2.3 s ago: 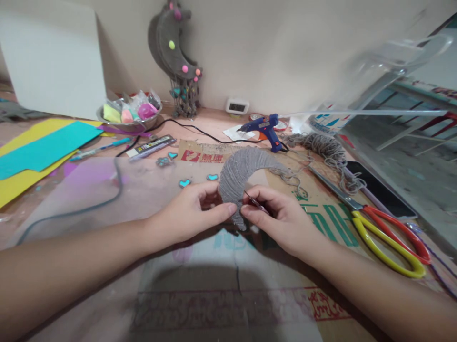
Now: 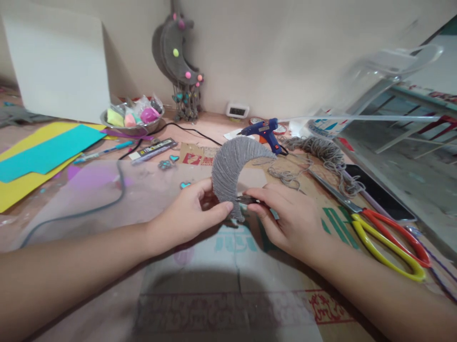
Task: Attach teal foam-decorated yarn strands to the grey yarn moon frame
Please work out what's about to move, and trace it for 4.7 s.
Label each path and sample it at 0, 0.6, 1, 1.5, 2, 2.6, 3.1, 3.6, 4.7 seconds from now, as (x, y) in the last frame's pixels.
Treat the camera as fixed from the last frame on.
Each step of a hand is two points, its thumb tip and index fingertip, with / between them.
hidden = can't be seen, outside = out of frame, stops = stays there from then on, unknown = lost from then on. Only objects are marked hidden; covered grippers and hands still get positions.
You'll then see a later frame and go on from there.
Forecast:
grey yarn-wrapped moon frame: (228, 163) (230, 160) (263, 169) (241, 169) (243, 169) (252, 169) (231, 181) (236, 169) (241, 169)
pink thread snips: (247, 199) (250, 197) (266, 195) (272, 188) (274, 184) (275, 167) (255, 180) (252, 185) hidden
yarn strand with teal foam shapes: (169, 161) (169, 161) (169, 161) (169, 161) (169, 161) (169, 161) (169, 161) (169, 161) (190, 139)
left hand: (235, 204)/(238, 194) (238, 204)/(240, 194) (250, 220)/(244, 228) (245, 222)/(235, 236) (242, 229)/(237, 236) (223, 185)/(219, 209) (174, 172)/(179, 174) (177, 192)/(170, 192) (175, 120)/(190, 121)
right hand: (250, 205)/(246, 197) (254, 202)/(248, 196) (247, 200)/(240, 205) (247, 189)/(249, 197) (252, 184)/(255, 203) (263, 167)/(265, 180) (248, 183)/(249, 178) (248, 187)/(246, 176) (230, 161)/(219, 155)

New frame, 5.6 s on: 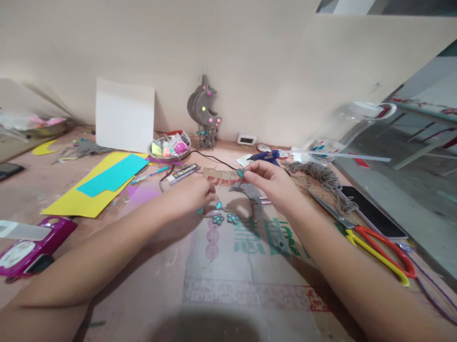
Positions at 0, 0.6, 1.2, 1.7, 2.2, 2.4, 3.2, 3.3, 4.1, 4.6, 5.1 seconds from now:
yarn strand with teal foam shapes: (240, 177) (247, 176) (233, 184) (250, 171) (253, 169) (245, 174) (238, 183) (237, 182) (237, 183) (237, 184) (232, 189)
yarn strand with teal foam shapes: (226, 212) (226, 183) (227, 190) (246, 176) (250, 173) (242, 178) (235, 186) (235, 185) (234, 184) (232, 184) (220, 176)
yarn strand with teal foam shapes: (209, 216) (209, 216) (209, 216) (215, 203) (220, 190) (225, 182) (231, 186) (231, 185) (218, 183) (215, 199) (215, 199)
left hand: (218, 196)/(215, 200) (225, 179)/(231, 180) (233, 177)/(241, 176) unknown
right hand: (241, 174)/(243, 176) (247, 171)/(250, 173) (234, 180)/(237, 177) (254, 164)/(254, 163) (258, 164)/(256, 163) (251, 171)/(249, 170) (245, 176)/(243, 177) (245, 176)/(243, 177) (240, 177)/(243, 179) (240, 178)/(242, 179) (232, 186)/(233, 189)

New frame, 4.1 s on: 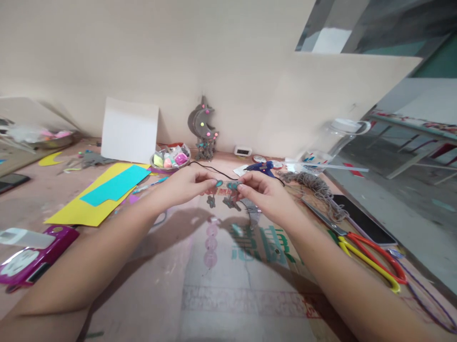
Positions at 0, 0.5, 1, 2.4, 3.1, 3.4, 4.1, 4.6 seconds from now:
yarn strand with teal foam shapes: (233, 192) (233, 192) (229, 198) (254, 236) (255, 239) (256, 238) (263, 234) hidden
yarn strand with teal foam shapes: (230, 193) (229, 192) (218, 185) (227, 208) stops
yarn strand with teal foam shapes: (216, 192) (217, 206) stops
loose grey yarn piece: hidden hidden hidden (292, 204) (277, 198) (288, 196) (285, 195) (269, 205)
left hand: (219, 182)/(218, 190) (225, 184)/(230, 183) (218, 182)/(217, 188) (250, 230)/(249, 237) (250, 233)/(252, 239) (248, 234)/(255, 226) (252, 219)/(250, 226) (259, 215)/(256, 225)
right hand: (235, 186)/(238, 188) (235, 187)/(237, 188) (229, 195)/(230, 197) (293, 211)/(286, 200) (267, 192)/(268, 197) (275, 188)/(275, 193) (286, 191)/(277, 192) (265, 202)/(252, 191)

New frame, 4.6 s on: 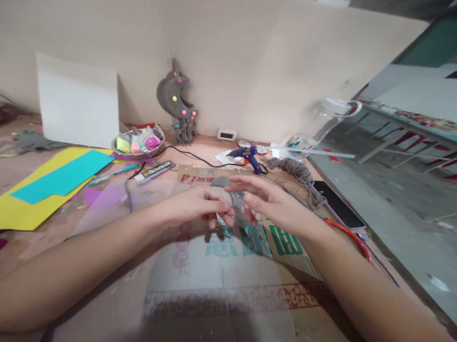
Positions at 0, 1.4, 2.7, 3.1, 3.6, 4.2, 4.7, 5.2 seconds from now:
blue hot glue gun: (247, 155) (247, 155) (247, 155) (247, 155) (252, 152) (274, 135) (278, 166) (273, 170)
yarn strand with teal foam shapes: hidden (234, 243) (210, 182) (207, 170) (206, 163) (208, 165) (213, 171) (213, 172)
loose grey yarn piece: (238, 205) (248, 203) hidden (254, 197) stops
left hand: (235, 208)/(232, 220) (235, 236)/(230, 235) (208, 183)/(214, 184) (208, 171)/(212, 173) (203, 163)/(205, 173) (205, 166)/(205, 170) (211, 169)/(209, 173) (211, 170)/(209, 173)
right hand: (241, 194)/(228, 180) (248, 192)/(250, 196) (238, 191)/(234, 187) (258, 168)/(260, 163) (249, 160)/(250, 158) (256, 147)/(252, 149) (259, 176)/(256, 188) (253, 179)/(258, 187)

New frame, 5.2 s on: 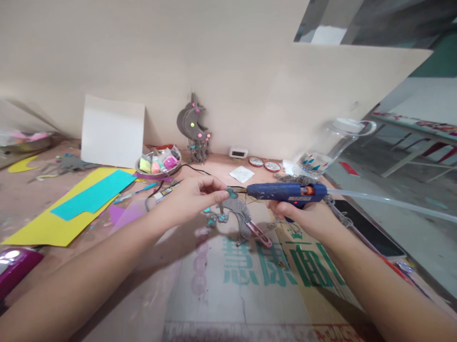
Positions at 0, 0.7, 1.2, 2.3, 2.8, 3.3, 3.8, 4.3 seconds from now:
blue hot glue gun: (291, 194) (291, 194) (290, 194) (289, 176) (254, 167) (244, 168) (250, 171) (249, 174)
yarn strand with teal foam shapes: (231, 195) (231, 195) (231, 195) (228, 190) stops
left hand: (229, 193)/(227, 195) (228, 194)/(227, 194) (229, 194)/(227, 196) (226, 189)/(223, 193) (225, 186)/(224, 192) (223, 185)/(221, 189) (226, 186)/(222, 190) (226, 187)/(222, 190)
right hand: (271, 201)/(275, 209) (270, 202)/(269, 195) (270, 201)/(270, 197) (276, 181)/(272, 189) (250, 170)/(254, 173) (240, 174)/(243, 174) (248, 177)/(247, 174) (259, 183)/(258, 179)

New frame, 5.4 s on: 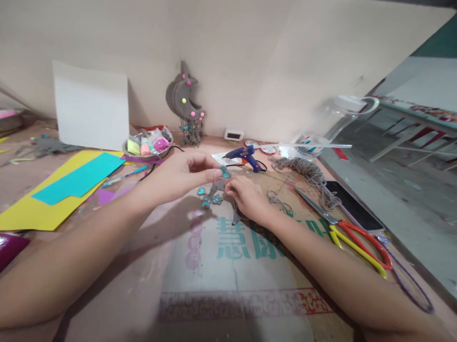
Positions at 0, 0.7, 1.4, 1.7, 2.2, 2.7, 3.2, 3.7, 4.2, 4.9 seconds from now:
yarn strand with teal foam shapes: (225, 174) (234, 190) stops
loose grey yarn piece: (232, 193) (259, 187) (249, 192) (249, 187) (246, 189) (243, 191) stops
left hand: (223, 172)/(221, 172) (235, 192)/(231, 195) stops
right hand: (229, 190)/(226, 193) (256, 181)/(253, 185) (246, 191)/(242, 191) (245, 193)/(242, 180) (250, 189)/(239, 180) (245, 191)/(239, 189) (245, 189)/(237, 181) (248, 188)/(242, 187) (245, 190)/(238, 184) (245, 191)/(243, 186)

